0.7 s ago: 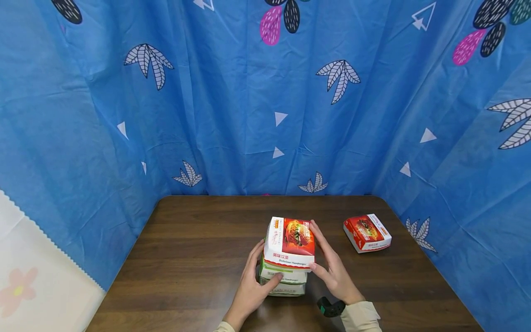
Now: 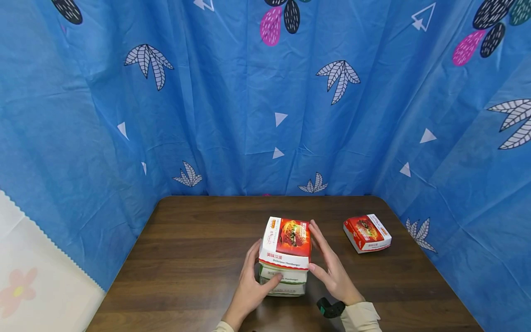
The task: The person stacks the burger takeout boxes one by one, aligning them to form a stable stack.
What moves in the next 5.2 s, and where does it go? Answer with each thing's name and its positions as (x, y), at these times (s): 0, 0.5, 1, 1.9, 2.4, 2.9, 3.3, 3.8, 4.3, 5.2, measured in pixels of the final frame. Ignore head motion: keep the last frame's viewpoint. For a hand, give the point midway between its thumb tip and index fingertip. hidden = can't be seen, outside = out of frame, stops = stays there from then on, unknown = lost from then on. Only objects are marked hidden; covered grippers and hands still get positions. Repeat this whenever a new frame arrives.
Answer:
red and white burger box: (368, 233) (368, 233) (368, 233) (368, 233) (368, 233) (368, 233) (367, 233) (366, 235) (364, 235) (356, 225)
right hand: (310, 246) (325, 234) (344, 232) (376, 240) (379, 244) (380, 243) (380, 244) (380, 245) (379, 245) (371, 234)

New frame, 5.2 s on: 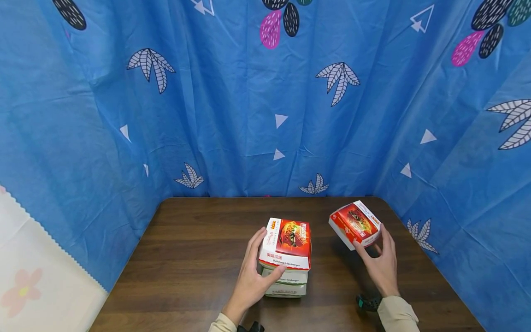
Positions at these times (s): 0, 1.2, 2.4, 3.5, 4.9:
red and white burger box: (356, 225) (346, 210) (297, 222) (292, 221) (286, 222)
right hand: (372, 235) (366, 222) (319, 228) (314, 231) (306, 241)

